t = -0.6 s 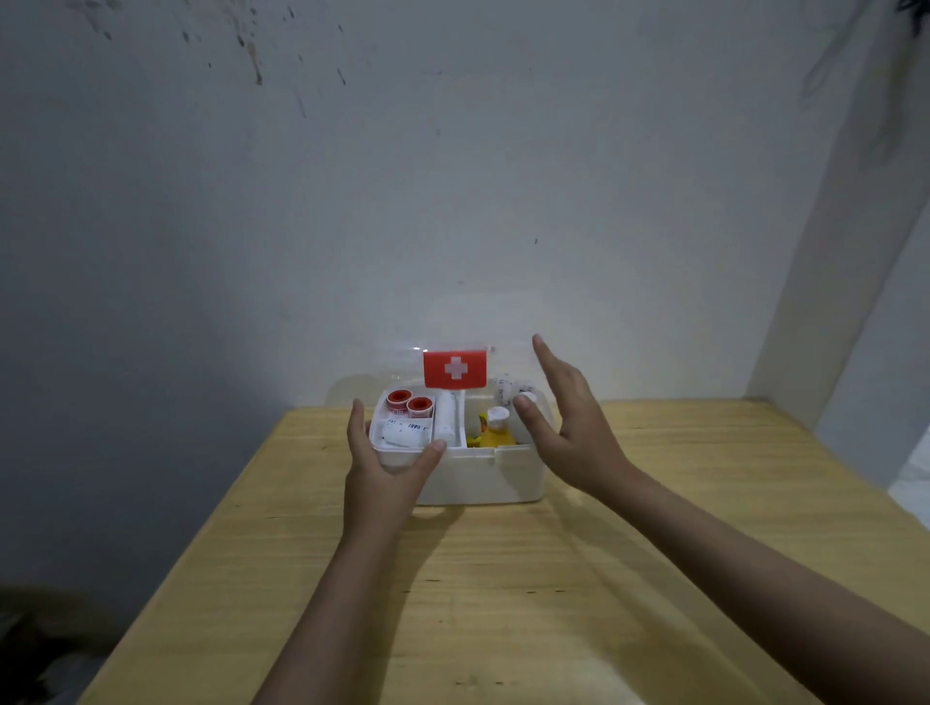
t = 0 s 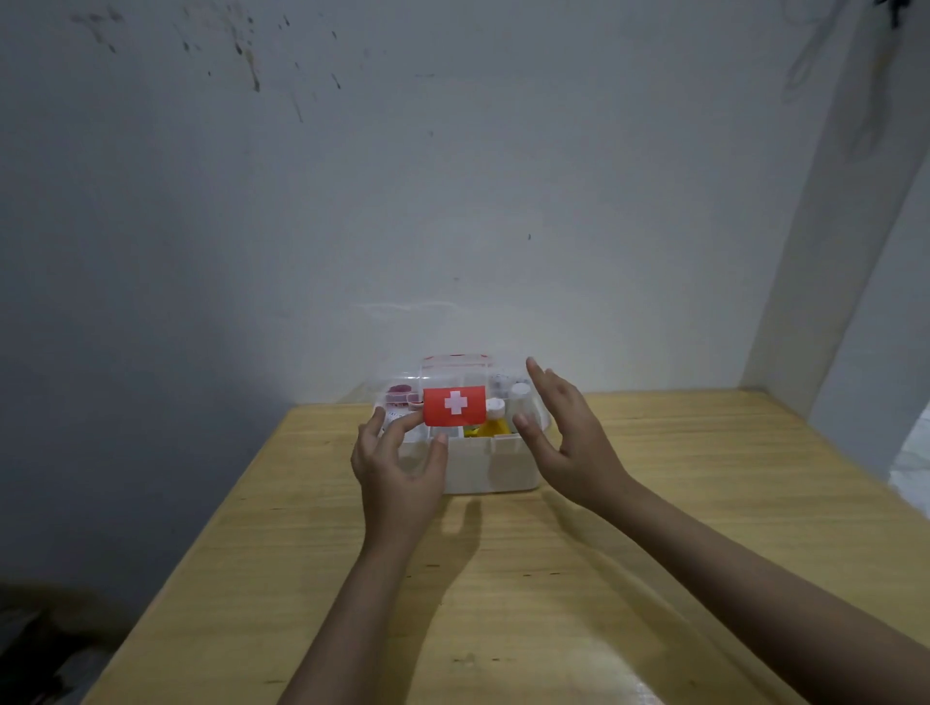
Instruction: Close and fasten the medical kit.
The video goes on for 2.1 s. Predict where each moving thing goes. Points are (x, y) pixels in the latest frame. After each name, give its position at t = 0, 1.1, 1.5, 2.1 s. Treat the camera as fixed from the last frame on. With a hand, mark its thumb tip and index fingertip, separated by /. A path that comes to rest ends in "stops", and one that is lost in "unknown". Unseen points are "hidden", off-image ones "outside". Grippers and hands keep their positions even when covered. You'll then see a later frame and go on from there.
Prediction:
clear first aid kit lid with red latch and handle: (458, 382) (458, 404) stops
left hand: (443, 437)/(429, 413) (430, 472)/(405, 423) (433, 456)/(401, 405) (435, 451)/(403, 400)
right hand: (514, 414)/(532, 356) (491, 441)/(501, 395) (469, 450)/(483, 405) (470, 449)/(485, 400)

